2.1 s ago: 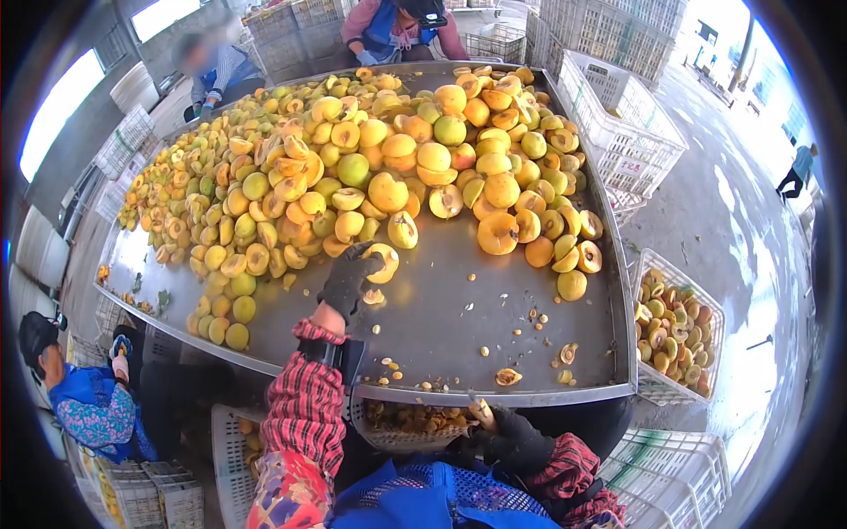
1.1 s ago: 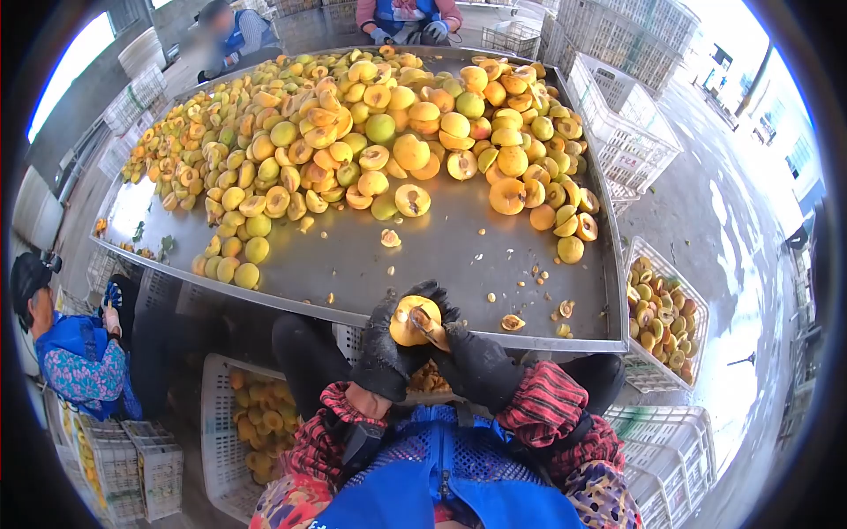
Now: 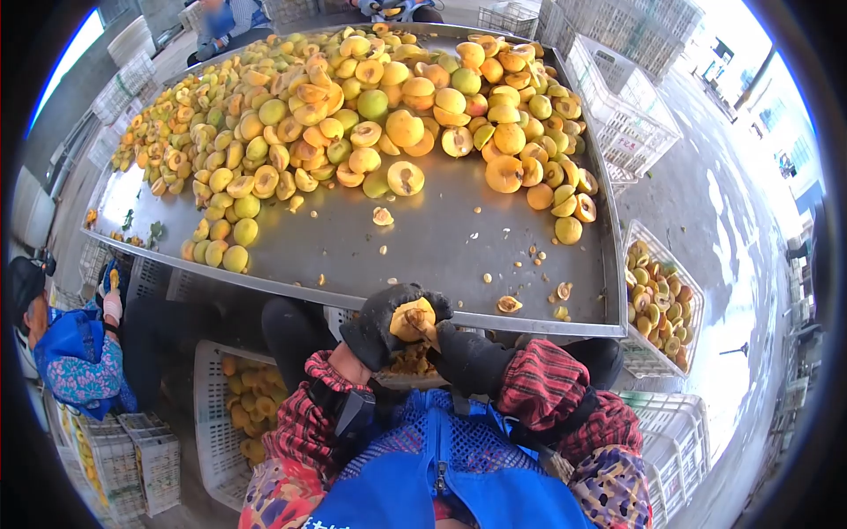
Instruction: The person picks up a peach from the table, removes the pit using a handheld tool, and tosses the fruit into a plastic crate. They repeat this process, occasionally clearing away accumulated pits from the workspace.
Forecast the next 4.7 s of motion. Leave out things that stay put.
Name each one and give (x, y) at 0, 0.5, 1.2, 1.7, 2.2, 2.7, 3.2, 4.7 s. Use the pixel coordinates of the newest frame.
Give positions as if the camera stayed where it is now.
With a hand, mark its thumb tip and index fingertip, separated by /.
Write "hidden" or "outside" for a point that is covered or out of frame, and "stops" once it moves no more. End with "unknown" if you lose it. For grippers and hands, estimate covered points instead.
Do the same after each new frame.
wooden-handled pitting tool: (427, 329) (427, 326) (423, 334) (419, 338) (436, 347) (431, 357) (470, 352) (441, 312)
yellow peach half: (405, 179) (405, 179) (405, 179) (405, 179) (405, 179) (405, 179) (407, 188) (423, 291)
left hand: (432, 329)/(441, 308) (432, 318)/(434, 298) (430, 315)/(425, 312) (427, 313)/(422, 296) (407, 307)/(415, 303) (240, 316)/(235, 307) (419, 176)/(412, 159) (388, 276)/(418, 260)
right hand: (434, 359)/(436, 344) (427, 358)/(428, 352) (413, 355)/(415, 355) (413, 361)/(411, 362) (434, 376)/(423, 368) (427, 377)/(426, 372) (464, 368)/(461, 361) (439, 345)/(441, 322)

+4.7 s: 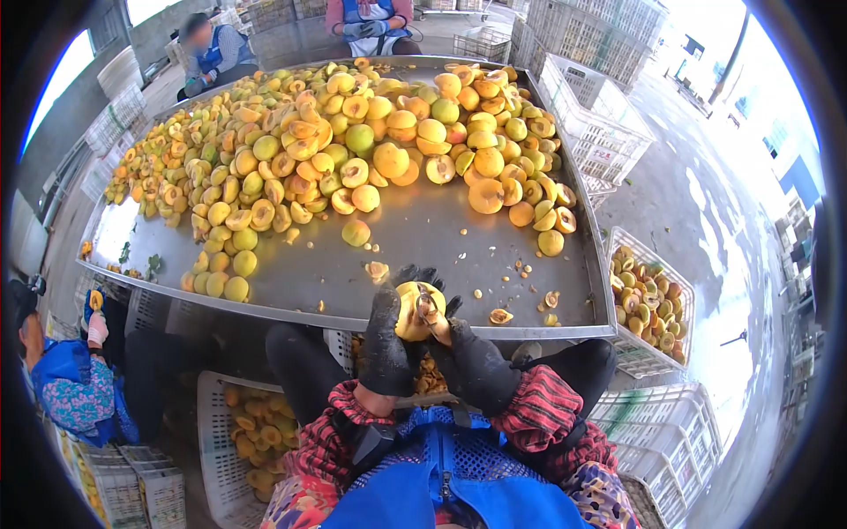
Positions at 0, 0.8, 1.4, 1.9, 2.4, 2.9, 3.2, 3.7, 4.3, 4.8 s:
wooden-handled pitting tool: (437, 323) (428, 344) (423, 349) (423, 350) (419, 356) (414, 356) (416, 356) (408, 354) (406, 356) (407, 340)
yellow peach half: (418, 309) (420, 321) (418, 327) (414, 327) (416, 325) (405, 331) (403, 333) (387, 334) (394, 332) (390, 320)
left hand: (386, 293)/(413, 278) (409, 308)/(423, 298) (418, 318)/(423, 318) (408, 310)/(416, 304) (405, 312)/(412, 307) (401, 315)/(412, 309) (404, 322)/(415, 313) (386, 317)/(409, 301) (399, 325)/(408, 311) (400, 311)/(401, 300)
right hand: (437, 353)/(438, 331) (427, 373)/(427, 354) (415, 377)/(422, 365) (418, 375)/(423, 364) (410, 384)/(412, 373) (413, 387)/(421, 378) (416, 387)/(425, 379) (402, 373)/(405, 379) (399, 378)/(403, 380) (414, 369)/(415, 358)

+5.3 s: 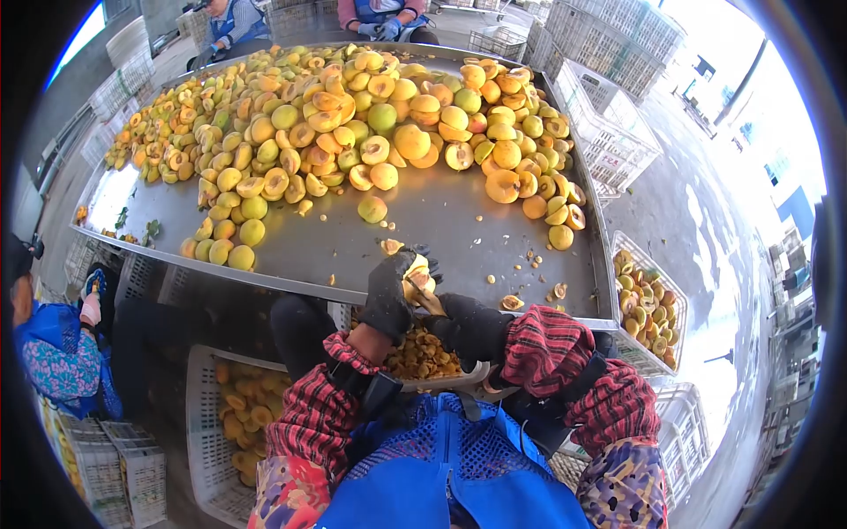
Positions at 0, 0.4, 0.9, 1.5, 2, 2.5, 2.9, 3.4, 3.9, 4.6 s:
wooden-handled pitting tool: (430, 303) (431, 307) (432, 310) (432, 314) (427, 319) (417, 298) (448, 287) (433, 348) (448, 350) (455, 344)
yellow peach half: (418, 279) (417, 288) (420, 284) (417, 291) (413, 298) (402, 277) (349, 301) hidden hidden hidden
left hand: (420, 266)/(422, 256) (416, 266)/(428, 263) (418, 278)/(429, 263) (417, 274)/(426, 268) (428, 293)/(435, 282) (385, 252)/(396, 250) (328, 276)/(357, 263) (226, 377)/(216, 361) (437, 335)/(429, 329) (416, 333)/(415, 322)
right hand: (435, 329)/(434, 324) (424, 328)/(430, 331) (430, 331)/(429, 325) (439, 338)/(441, 331) (426, 340)/(428, 343) (409, 319)/(416, 309) (441, 304)/(451, 300) (433, 366)/(437, 353) (440, 372)/(445, 361) (446, 362)/(451, 354)

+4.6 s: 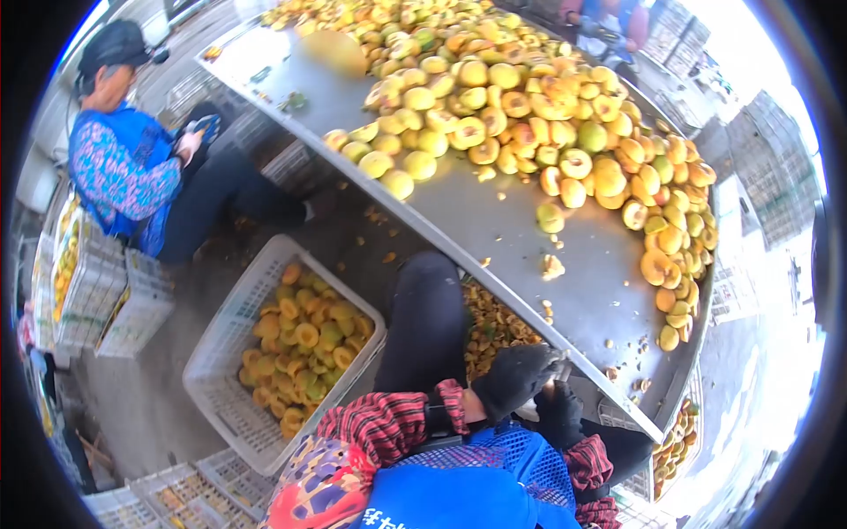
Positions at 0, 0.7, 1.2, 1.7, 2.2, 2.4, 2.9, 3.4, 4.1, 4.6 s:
wooden-handled pitting tool: (552, 384) (550, 407) (619, 397) (621, 376) (610, 375) (599, 372) (577, 362) (553, 371) (559, 370) (562, 365)
greenish-yellow peach half: (551, 217) (552, 220) (551, 254) (557, 308) (548, 325) (543, 331) (546, 336) (539, 344) (534, 340) (547, 336)
left hand: (553, 367)/(558, 357) (583, 236)/(579, 216) (596, 231)/(609, 251) (607, 283)/(627, 300) (593, 298)/(617, 317) (585, 309)/(601, 324) (585, 313)/(602, 329) (580, 361)/(581, 343) (564, 349)/(572, 338) (571, 323)/(575, 325)
right hand: (535, 396)/(541, 390) (541, 420)/(542, 416) (609, 414)/(604, 404) (610, 392)/(604, 378) (601, 392)/(601, 380) (594, 392)/(595, 383) (572, 380)/(575, 353) (537, 396)/(538, 384) (545, 396)/(547, 382) (546, 393)/(542, 387)

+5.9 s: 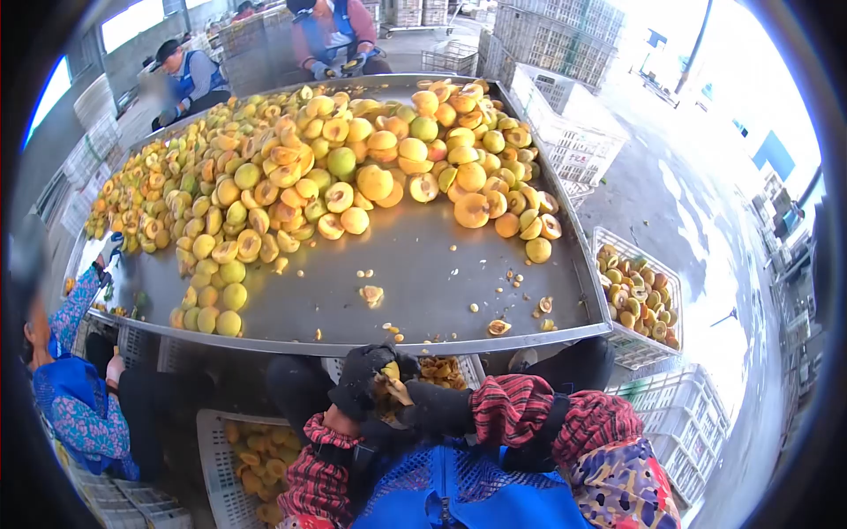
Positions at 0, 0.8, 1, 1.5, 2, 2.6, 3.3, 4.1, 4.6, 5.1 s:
wooden-handled pitting tool: (398, 390) (409, 404) (415, 402) (413, 399) (409, 403) (443, 399) (470, 381) (493, 313) (501, 322) (490, 304)
greenish-yellow peach half: (389, 372) (405, 383) (408, 381) (406, 377) (388, 362) (256, 432) hidden hidden hidden hidden
orange peach half: (331, 226) (331, 226) (331, 226) (331, 226) (331, 226) (331, 226) (330, 220) (462, 327) (470, 349) (463, 339)
left hand: (395, 371)/(397, 360) (404, 369)/(414, 369) (410, 366)/(420, 367) (401, 369)/(406, 357) (366, 341)/(385, 329) (246, 400)/(242, 390) (339, 217)/(323, 224) (462, 350)/(459, 300) (443, 318)/(448, 313) (467, 315)/(485, 311)
right hand: (401, 416)/(402, 405) (398, 426)/(388, 415) (401, 428)/(391, 419) (408, 420)/(399, 410) (409, 427)/(403, 420) (440, 421)/(441, 414) (468, 401)/(461, 391) (484, 322)/(469, 328) (489, 342)/(473, 342) (485, 326)/(480, 316)

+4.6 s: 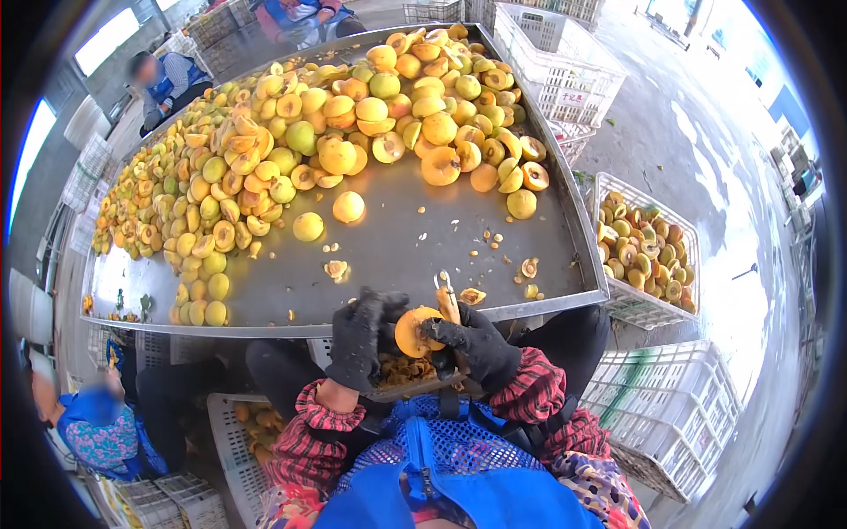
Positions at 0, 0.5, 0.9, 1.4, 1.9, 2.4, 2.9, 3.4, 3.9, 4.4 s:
wooden-handled pitting tool: (447, 303) (441, 279) (424, 330) (407, 329) (396, 331) (390, 336) (382, 337) stops
orange peach half: (418, 332) (411, 320) (388, 312) (385, 316) (376, 312) (373, 313) (373, 313) (366, 314) (366, 316) (377, 308)
left hand: (383, 299)/(394, 291) (409, 295)/(436, 287) (360, 282)/(399, 273) (351, 289)/(391, 277) (386, 308)/(383, 298) (379, 300)/(391, 292) (372, 299)/(392, 299) (357, 294)/(376, 290) (346, 289)/(381, 293) (349, 281)/(384, 273)
right hand: (428, 328)/(419, 325) (432, 307)/(432, 293) (421, 354)/(423, 333) (404, 357)/(400, 320) (393, 361)/(385, 340) (388, 359)/(389, 341) (376, 364)/(377, 350) (375, 364)/(378, 352) (365, 362)/(372, 353) (380, 372)/(375, 371)

